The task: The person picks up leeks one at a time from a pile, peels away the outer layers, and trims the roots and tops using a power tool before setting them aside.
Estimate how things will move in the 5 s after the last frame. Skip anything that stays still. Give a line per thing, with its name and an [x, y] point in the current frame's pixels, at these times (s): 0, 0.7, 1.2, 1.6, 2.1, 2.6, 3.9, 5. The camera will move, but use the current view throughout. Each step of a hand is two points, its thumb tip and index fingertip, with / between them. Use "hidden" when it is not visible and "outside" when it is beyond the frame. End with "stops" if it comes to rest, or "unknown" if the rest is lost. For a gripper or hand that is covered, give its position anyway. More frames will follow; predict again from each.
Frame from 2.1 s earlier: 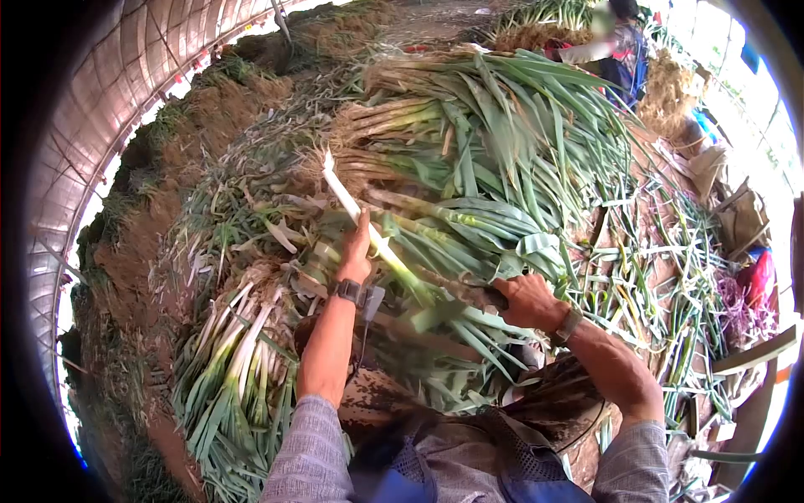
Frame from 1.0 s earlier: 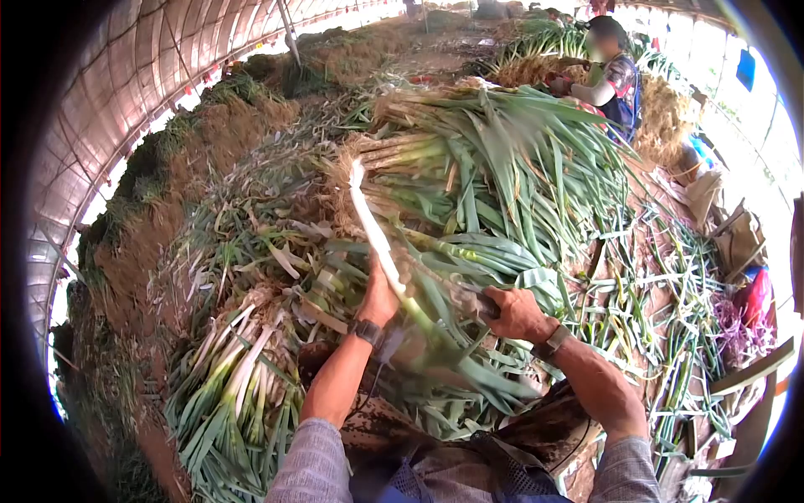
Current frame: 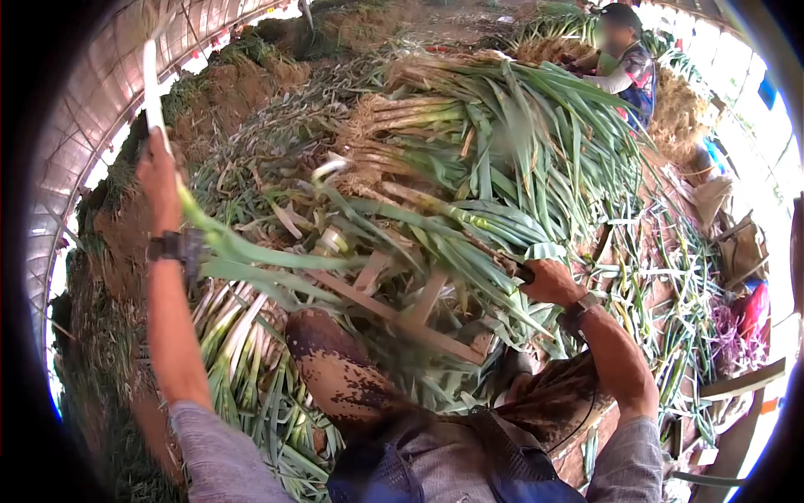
air peeling gun with black grip: [510, 265] [501, 268] [501, 258] [507, 265] [500, 289] [476, 279] [487, 306] [422, 254]
leek with long roots: [425, 226] [425, 226] [432, 212] [427, 223] [407, 250] [398, 247] [411, 265] [390, 275]
left hand: [159, 124]/[173, 129] [394, 220]/[389, 208] [439, 222]/[425, 223] [434, 242]/[432, 240] [425, 275]/[408, 277] [434, 275]/[433, 277] [433, 293]/[440, 291] [417, 295]/[428, 295]
right hand: [524, 283]/[525, 274] [510, 280]/[514, 276] [515, 267]/[516, 260] [517, 274]/[517, 262] [512, 296]/[508, 283] [489, 284]/[488, 274] [502, 315]/[499, 303] [431, 266]/[434, 253]

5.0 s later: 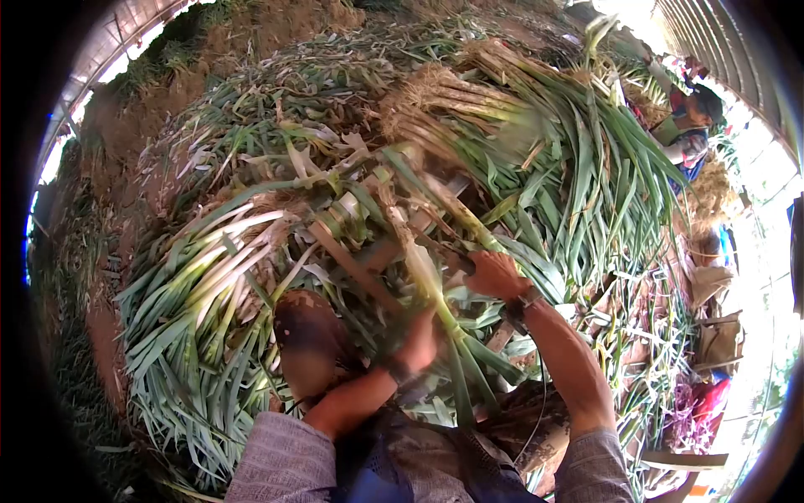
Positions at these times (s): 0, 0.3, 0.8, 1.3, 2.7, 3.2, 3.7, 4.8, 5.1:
air peeling gun with black grip: [455, 259] [482, 284] [524, 301] [532, 279] [481, 292] [493, 274] [494, 289] [532, 315] [535, 304]
leek with long roots: [426, 279] [422, 281] [419, 258] [455, 261] [470, 258] [480, 245] [469, 281] [170, 131] [229, 223]
peeled outer leek sheath: hidden hidden hidden [435, 178] [460, 190] [320, 106] hidden hidden hidden
left hand: [433, 298]/[442, 300] [415, 289]/[431, 292] [405, 215]/[420, 229] [446, 192]/[458, 203] [467, 194]/[467, 213] [417, 99]/[421, 106] [447, 214]/[460, 217] [166, 58]/[183, 65] [251, 166]/[251, 172]
right hand: [461, 275]/[466, 261] [491, 297]/[491, 276] [526, 310]/[529, 297] [534, 290]/[539, 274] [474, 302]/[475, 295] [491, 290]/[492, 283] [491, 299]/[502, 289] [539, 334]/[544, 322] [542, 324]/[550, 320]

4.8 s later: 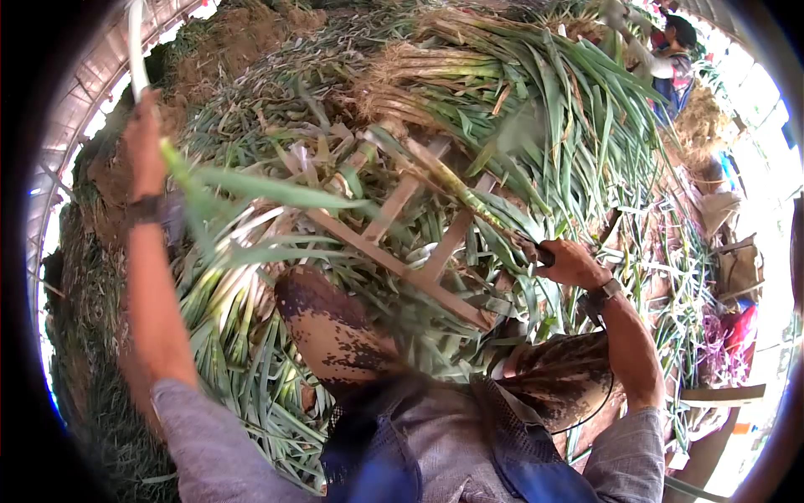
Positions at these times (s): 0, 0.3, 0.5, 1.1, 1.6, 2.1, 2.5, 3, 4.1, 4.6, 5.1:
air peeling gun with black grip: [530, 249] [531, 238] [529, 232] [538, 232] [540, 240] [518, 233] [506, 227] [537, 244] [532, 235] [532, 237] [549, 242]
leek with long roots: [163, 146] [230, 219] hidden hidden hidden hidden hidden hidden hidden hidden hidden
leek with thick stalk: [452, 182] [452, 182] [452, 182] [464, 180] [467, 173] [485, 205] [471, 201] [438, 181] [314, 102] [196, 198] hidden
left hand: [148, 89]/[164, 92] [240, 165]/[242, 171] [391, 165]/[392, 170] [449, 176]/[450, 179] [447, 162]/[453, 167] [481, 208]/[487, 207] [477, 208]/[482, 215] [414, 161]/[418, 162] [222, 64]/[256, 71] [206, 186]/[190, 167] [431, 203]/[452, 189]
right hand: [540, 267]/[544, 255] [542, 256]/[550, 252] [538, 247]/[546, 245] [543, 245]/[547, 239] [546, 249]/[550, 240] [527, 236]/[527, 226] [516, 232]/[516, 224] [545, 252]/[545, 242] [542, 249]/[540, 233] [545, 251]/[548, 242] [555, 251]/[555, 242]

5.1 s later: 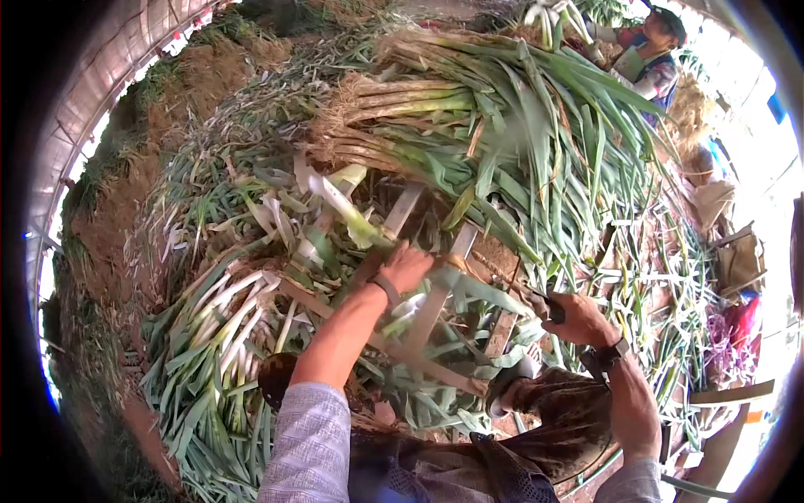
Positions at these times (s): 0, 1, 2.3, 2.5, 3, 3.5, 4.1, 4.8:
air peeling gun with black grip: [540, 304] [527, 292] [503, 272] [509, 274] [475, 290] [575, 233] [599, 196] [592, 82]
handful of leek leaf scraps: [408, 270] [366, 367] [213, 222] [221, 132] hidden hidden hidden hidden
left hand: [408, 265]/[429, 244] [334, 328]/[322, 340] [175, 212]/[171, 194] [204, 113]/[186, 109] [459, 272]/[463, 280] [481, 211]/[481, 217] [446, 89]/[444, 78] [466, 94]/[448, 73]
right hand: [548, 314]/[547, 303] [527, 303]/[532, 296] [502, 282]/[502, 273] [511, 289]/[512, 275] [490, 298]/[495, 286] [577, 261]/[584, 254] [604, 219]/[609, 211] [600, 99]/[604, 87]

